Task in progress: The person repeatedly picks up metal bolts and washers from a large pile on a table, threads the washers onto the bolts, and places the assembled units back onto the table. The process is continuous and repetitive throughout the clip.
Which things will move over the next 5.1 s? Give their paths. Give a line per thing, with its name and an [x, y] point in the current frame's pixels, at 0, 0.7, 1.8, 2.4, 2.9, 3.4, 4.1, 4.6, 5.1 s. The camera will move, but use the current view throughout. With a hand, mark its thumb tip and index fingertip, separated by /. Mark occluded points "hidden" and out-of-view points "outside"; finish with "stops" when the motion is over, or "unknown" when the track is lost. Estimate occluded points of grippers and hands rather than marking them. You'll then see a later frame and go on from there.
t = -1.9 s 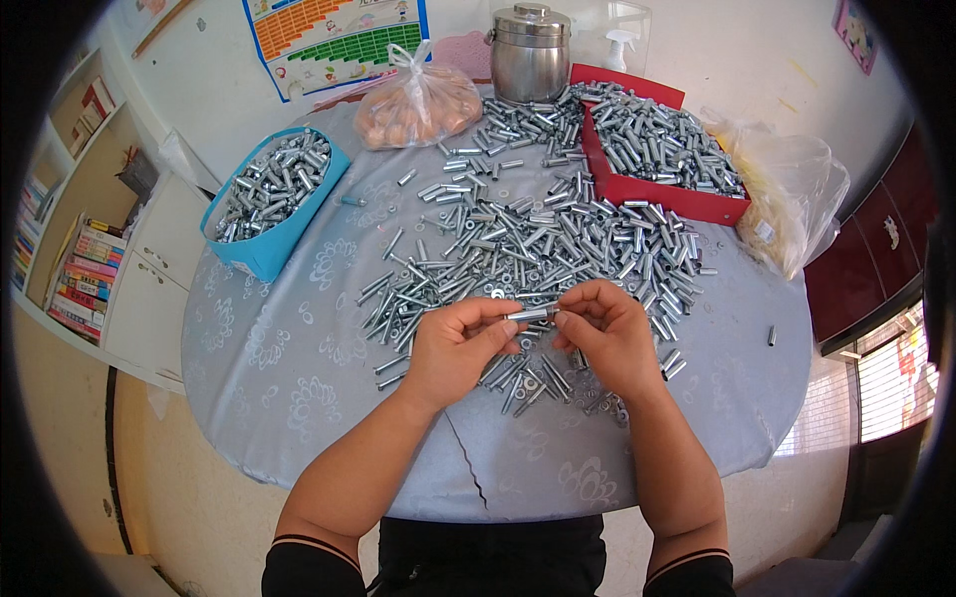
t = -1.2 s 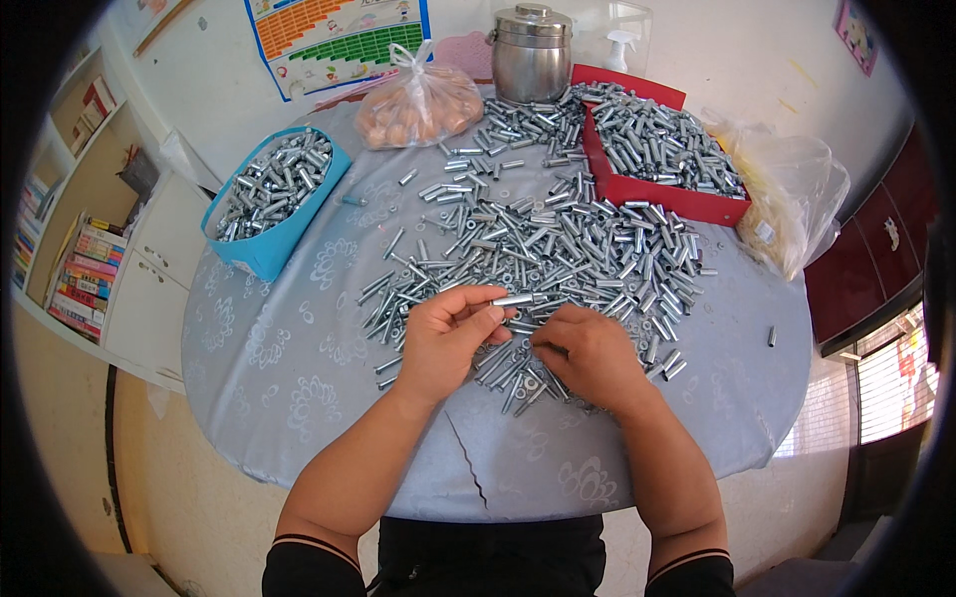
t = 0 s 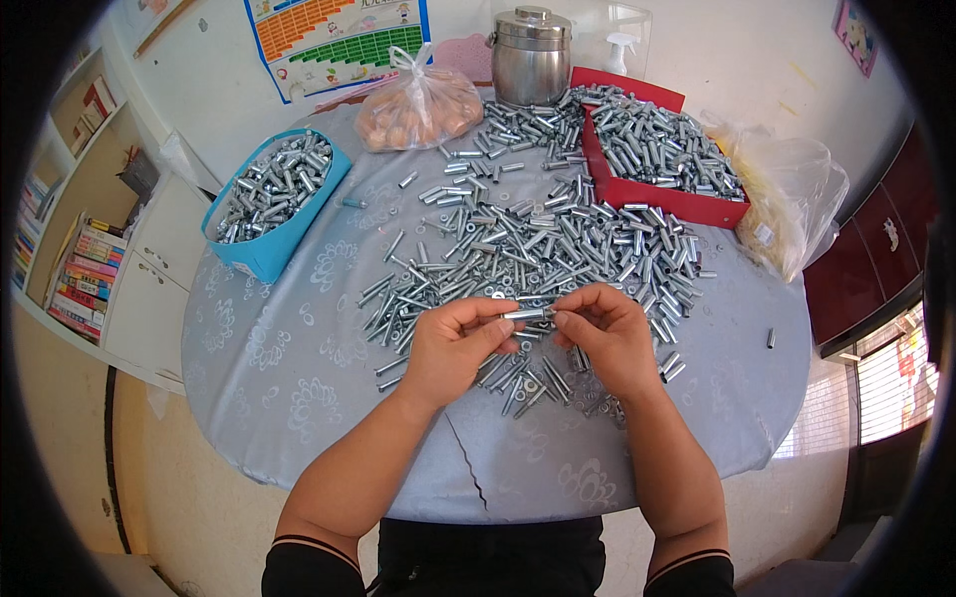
silver sleeved anchor bolt: [524, 313] [507, 298] [527, 317] [528, 314] [525, 317] [526, 315] [529, 318] [546, 369] [533, 315]
left hand: [506, 324]/[514, 306] [489, 308]/[498, 291] [507, 328]/[515, 308] [506, 324]/[517, 306] [508, 324]/[516, 306] [506, 324]/[516, 306] [508, 326]/[518, 308] [488, 305]/[496, 289] [506, 321]/[516, 308]
right hand: [559, 317]/[561, 309] [537, 354]/[527, 344] [557, 321]/[556, 320] [559, 316]/[558, 315] [559, 313]/[557, 320] [557, 310]/[553, 311] [551, 330]/[550, 314] [559, 344]/[555, 334] [562, 320]/[557, 314]

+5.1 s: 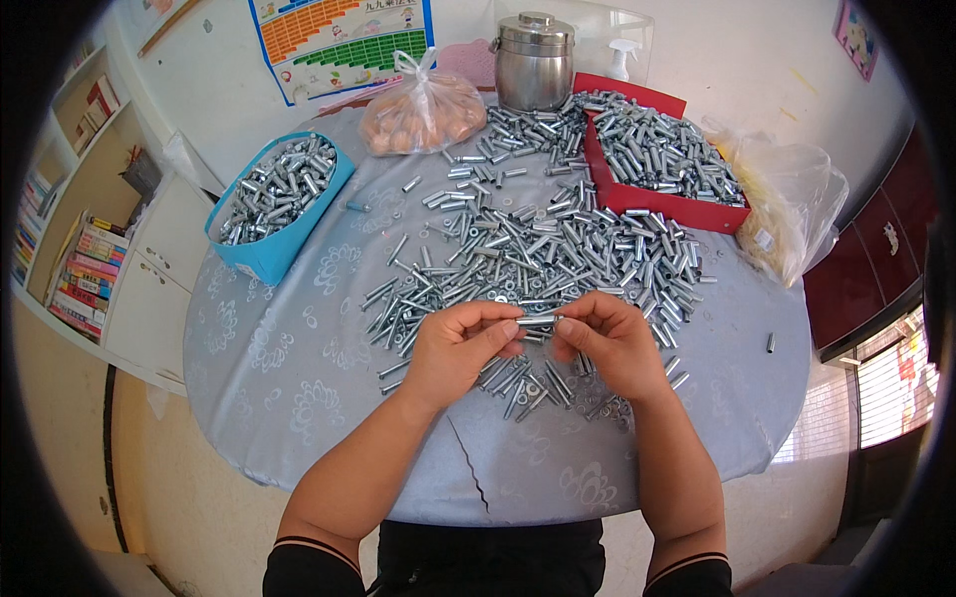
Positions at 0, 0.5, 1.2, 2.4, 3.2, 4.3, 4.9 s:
silver sleeved anchor bolt: [536, 319] [559, 322] hidden hidden hidden hidden hidden
silver anchor bolt: hidden hidden hidden hidden [504, 313] [515, 315] [526, 321]
left hand: [510, 325]/[519, 313] [474, 298]/[476, 277] [498, 339]/[500, 331] [480, 310]/[477, 308] [494, 322]/[499, 307] [499, 320]/[506, 304] [513, 339]/[520, 312]
right hand: [564, 324]/[559, 318] [579, 328]/[567, 310] [622, 280]/[607, 269] [649, 272]/[642, 264] [606, 307]/[600, 281] [565, 318]/[559, 302] [555, 329]/[554, 316]

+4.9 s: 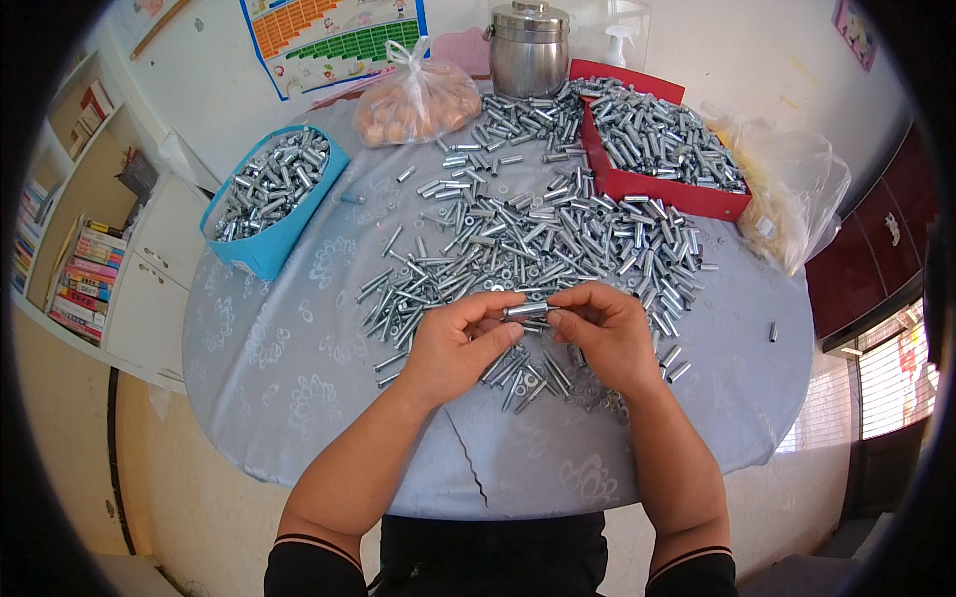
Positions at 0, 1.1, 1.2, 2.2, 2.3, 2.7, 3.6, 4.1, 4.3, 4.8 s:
right hand: [553, 318]/[551, 306] [598, 352]/[587, 345] [596, 355]/[586, 347] [586, 322]/[582, 319] [581, 312]/[578, 313] [563, 317]/[562, 313] [582, 346]/[576, 335] [582, 351]/[576, 343] [578, 344]/[574, 336] [561, 317]/[563, 306]

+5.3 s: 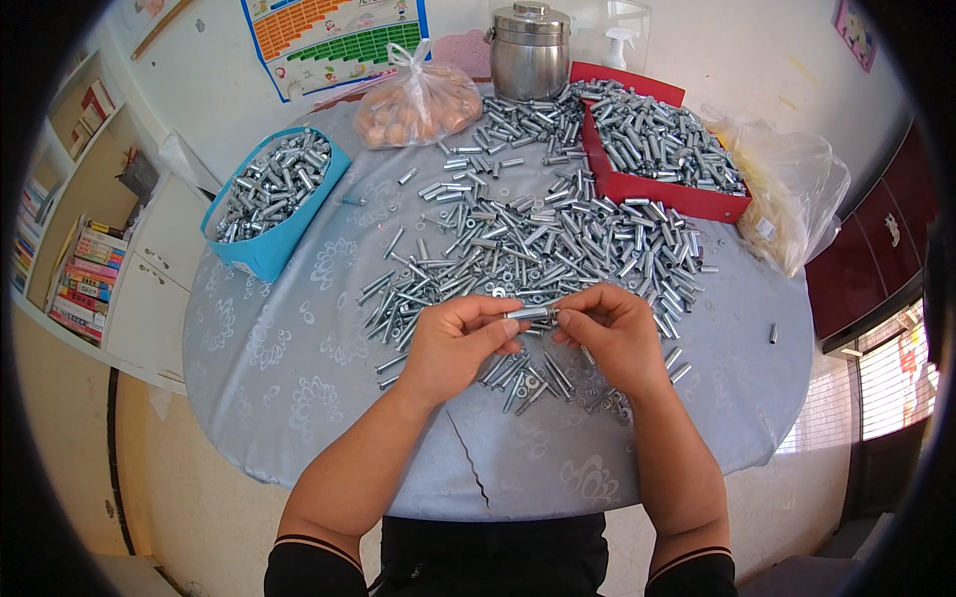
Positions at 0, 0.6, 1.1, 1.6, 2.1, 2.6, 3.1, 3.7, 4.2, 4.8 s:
silver anchor bolt: [527, 313] [522, 307] [511, 296] [511, 298] [483, 279] [517, 302] [523, 310] stops
silver metal sleeve: [527, 313] [521, 307] [509, 296] [510, 298] [483, 279] [515, 302] [521, 310] stops
left hand: [511, 325]/[518, 306] [503, 322]/[508, 299] [496, 310]/[503, 291] [496, 311]/[502, 292] [471, 293]/[475, 275] [498, 317]/[504, 296] [503, 324]/[510, 302] stops
right hand: [563, 316]/[561, 310] [564, 312]/[559, 300] [584, 340]/[576, 330] [587, 344]/[585, 331] [536, 357]/[522, 345] [562, 308]/[563, 301] [556, 317]/[555, 304] [567, 300]/[560, 313] [557, 312]/[554, 308] [554, 318]/[552, 307]

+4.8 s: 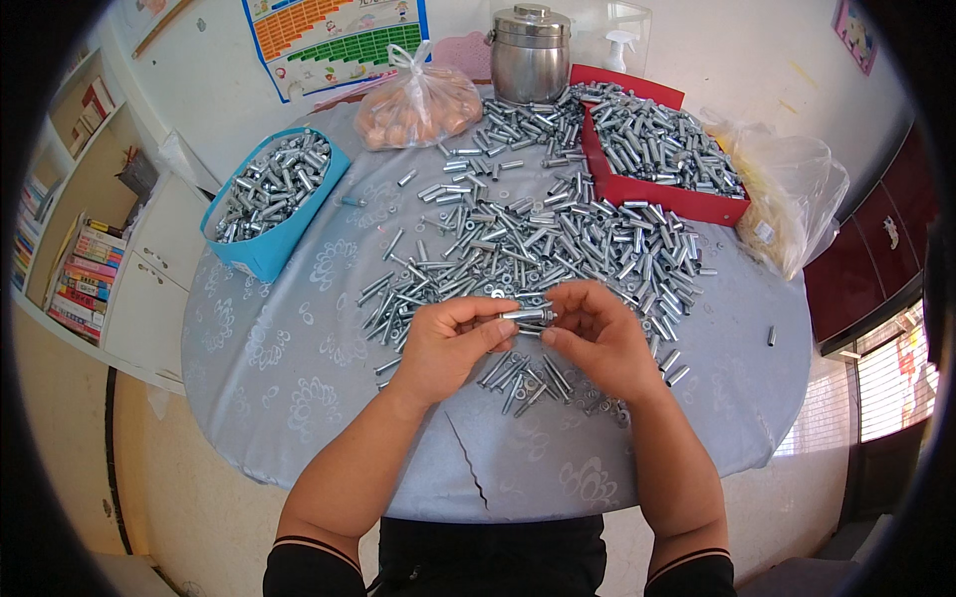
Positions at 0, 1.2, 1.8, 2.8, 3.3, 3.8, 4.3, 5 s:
silver anchor bolt: [524, 313] [526, 317] [554, 149] hidden hidden hidden hidden hidden
silver metal sleeve: hidden hidden hidden hidden hidden hidden [584, 287] [557, 300]
left hand: [506, 327]/[513, 306] [511, 332]/[516, 311] [436, 276]/[444, 262] [521, 339]/[529, 320] [524, 334]/[529, 319] [506, 330]/[513, 317] [496, 314]/[497, 301] [497, 313]/[497, 301]
right hand: [552, 320]/[551, 309] [554, 323]/[550, 311] [630, 265]/[615, 234] [702, 252]/[679, 252] [701, 253]/[686, 252] [644, 311]/[648, 293] [595, 290]/[590, 282] [575, 303]/[567, 291]

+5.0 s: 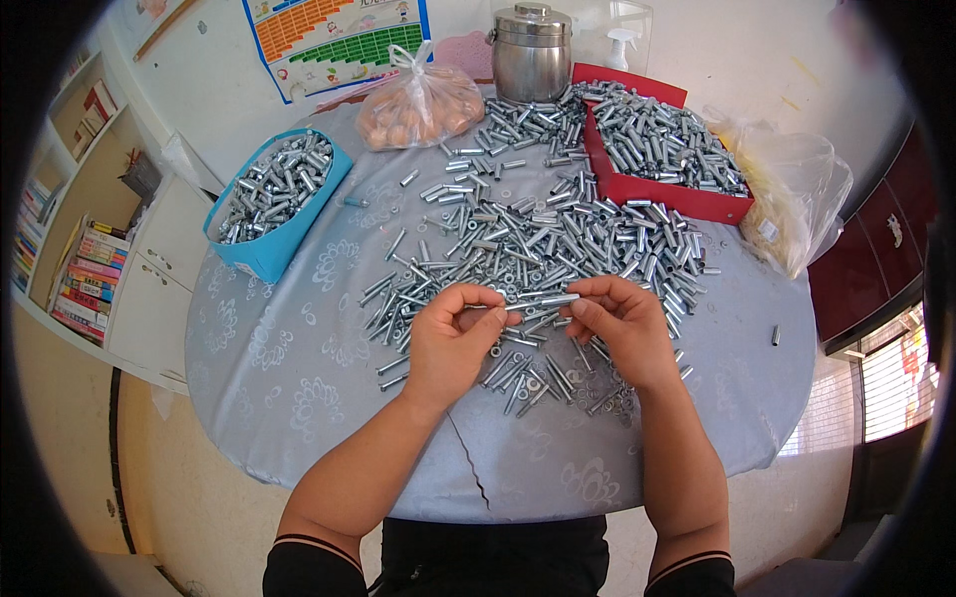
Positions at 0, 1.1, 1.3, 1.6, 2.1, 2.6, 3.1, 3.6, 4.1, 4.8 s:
silver metal sleeve: [560, 300] [528, 312] [521, 309] [523, 312] stops
left hand: [500, 313]/[500, 300] [517, 328]/[524, 304] stops
right hand: [578, 303]/[570, 291] [567, 316]/[563, 304] [576, 322]/[572, 315] [589, 374]/[579, 365] [579, 330]/[584, 329] [561, 326]/[565, 314] [576, 333]/[575, 317] [600, 351]/[594, 347] [599, 350]/[591, 343] [564, 322]/[568, 313]

